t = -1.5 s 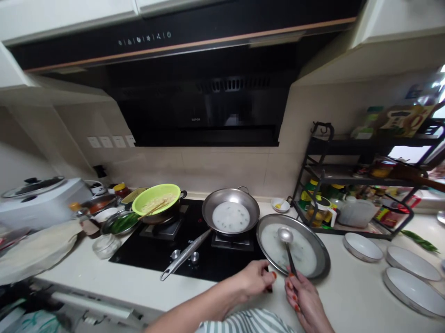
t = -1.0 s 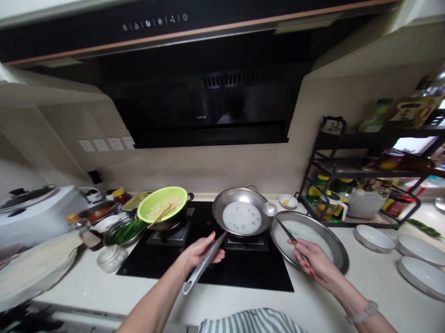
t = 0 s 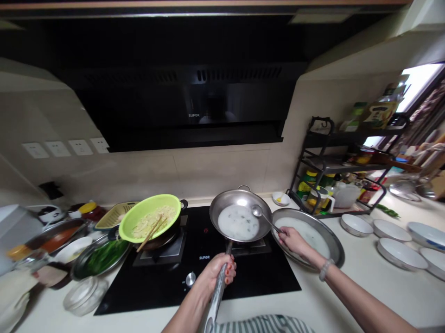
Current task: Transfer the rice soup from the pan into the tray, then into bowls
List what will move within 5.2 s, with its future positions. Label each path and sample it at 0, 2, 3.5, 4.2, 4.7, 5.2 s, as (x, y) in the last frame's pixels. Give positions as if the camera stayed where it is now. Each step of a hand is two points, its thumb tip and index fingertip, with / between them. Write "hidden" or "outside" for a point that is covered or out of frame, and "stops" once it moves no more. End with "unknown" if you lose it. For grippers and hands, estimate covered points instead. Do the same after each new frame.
steel ladle with dark handle: (268, 221) (267, 217) (287, 214) (258, 219) (262, 220) (281, 221)
left hand: (235, 263)/(230, 260) (234, 267)/(228, 266) (230, 270)/(231, 261) (228, 273)/(231, 261) (230, 268)/(227, 261) (230, 269)/(226, 260)
right hand: (276, 235)/(281, 240) (274, 223)/(272, 220) (306, 232)/(297, 226) (267, 225)/(265, 223) (273, 226)/(271, 225) unknown

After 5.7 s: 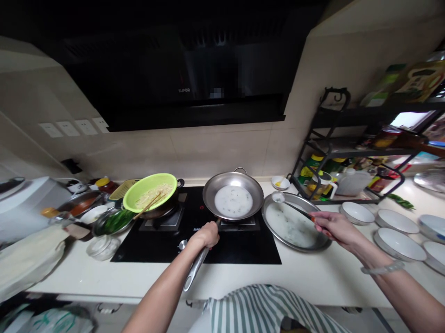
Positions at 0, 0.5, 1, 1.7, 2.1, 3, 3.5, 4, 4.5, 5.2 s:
steel ladle with dark handle: (293, 206) (297, 203) (255, 199) (253, 204) (270, 204) (304, 215) (256, 200) (251, 203) (253, 207) (293, 213)
right hand: (312, 219)/(306, 215) (315, 226)/(309, 220) (256, 207)/(258, 205) (262, 211)/(261, 209) (289, 215)/(285, 210) (319, 231)/(313, 227) (264, 208)/(262, 209) (261, 209)/(259, 207) (265, 213)/(262, 211) (314, 227)/(308, 222)

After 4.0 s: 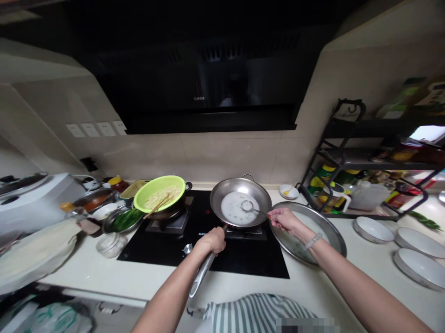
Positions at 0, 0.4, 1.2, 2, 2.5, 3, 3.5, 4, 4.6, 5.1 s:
steel ladle with dark handle: (259, 211) (261, 215) (303, 224) (311, 221) (264, 207) (257, 214) (261, 217) (296, 221) (320, 229) (266, 208)
right hand: (269, 218)/(267, 216) (273, 222)/(271, 220) (327, 241)/(319, 236) (330, 243)/(324, 238) (272, 219)/(270, 218) (270, 224)/(267, 220) (276, 228)/(273, 224) (316, 237)/(310, 232) (337, 257)/(330, 248) (274, 219)/(269, 218)

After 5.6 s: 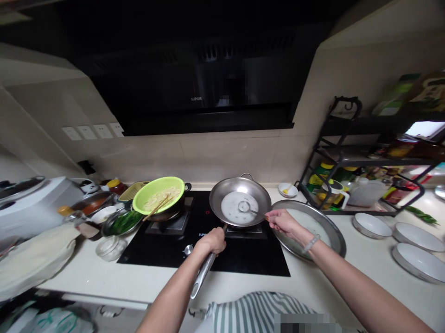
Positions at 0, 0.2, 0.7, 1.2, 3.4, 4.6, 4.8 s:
steel ladle with dark handle: (261, 212) (259, 215) (275, 218) (317, 234) hidden (280, 211) (265, 209)

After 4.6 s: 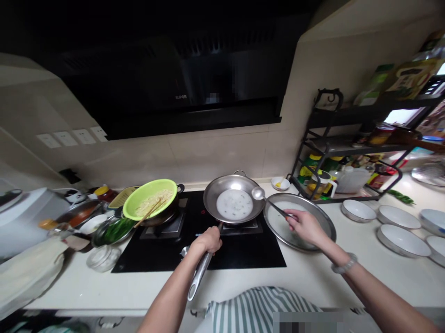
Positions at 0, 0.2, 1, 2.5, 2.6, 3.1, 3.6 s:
steel ladle with dark handle: (273, 204) (258, 204) (250, 212) (311, 219) (305, 212) (255, 203) hidden
right hand: (288, 216)/(281, 213) (270, 214)/(264, 215) (264, 219)/(260, 215) (327, 238)/(322, 233) (320, 231)/(314, 227) (265, 213)/(260, 215) unknown

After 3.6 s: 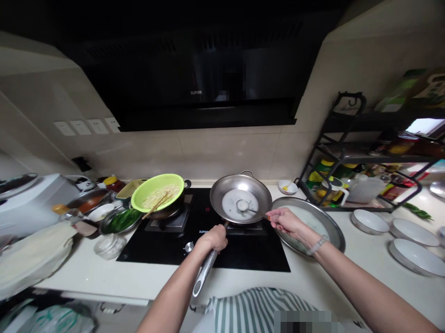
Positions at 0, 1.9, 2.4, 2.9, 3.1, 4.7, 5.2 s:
steel ladle with dark handle: hidden (290, 210) (274, 214) (281, 212) (283, 211) (274, 209) (276, 218)
left hand: (224, 243)/(223, 240) (229, 236)/(226, 238) (230, 241)/(227, 238) (236, 247)/(231, 244) (238, 249)/(233, 247) (238, 253)/(232, 248) (238, 253)/(232, 248)

